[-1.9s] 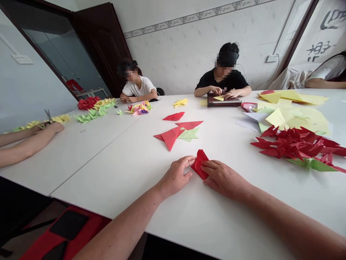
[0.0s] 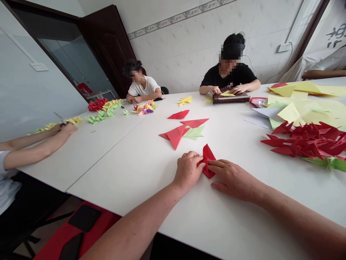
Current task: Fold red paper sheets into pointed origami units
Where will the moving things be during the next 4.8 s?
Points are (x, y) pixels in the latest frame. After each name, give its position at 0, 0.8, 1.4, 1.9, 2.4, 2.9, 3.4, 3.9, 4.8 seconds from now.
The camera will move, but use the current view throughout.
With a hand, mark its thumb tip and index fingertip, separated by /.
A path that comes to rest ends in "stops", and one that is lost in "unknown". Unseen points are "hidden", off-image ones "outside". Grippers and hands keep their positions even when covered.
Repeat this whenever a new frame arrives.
red folded origami paper: (209, 160) (208, 161) (206, 162) (207, 162) (206, 162) (206, 163) (204, 162) (203, 163) (203, 167)
left hand: (202, 163)/(205, 161) (204, 168)/(206, 164) (204, 157)/(204, 155) (205, 157)/(204, 157) (199, 156)/(199, 157) (200, 158)/(200, 158) (202, 151)/(200, 152) (202, 157)/(201, 154) (203, 161)/(200, 157)
right hand: (216, 181)/(206, 172) (213, 187)/(203, 171) (213, 189)/(204, 176) (213, 187)/(206, 176) (212, 187)/(204, 172) (213, 187)/(206, 176) (211, 187)/(203, 176) (210, 188)/(201, 175) (204, 193)/(200, 172)

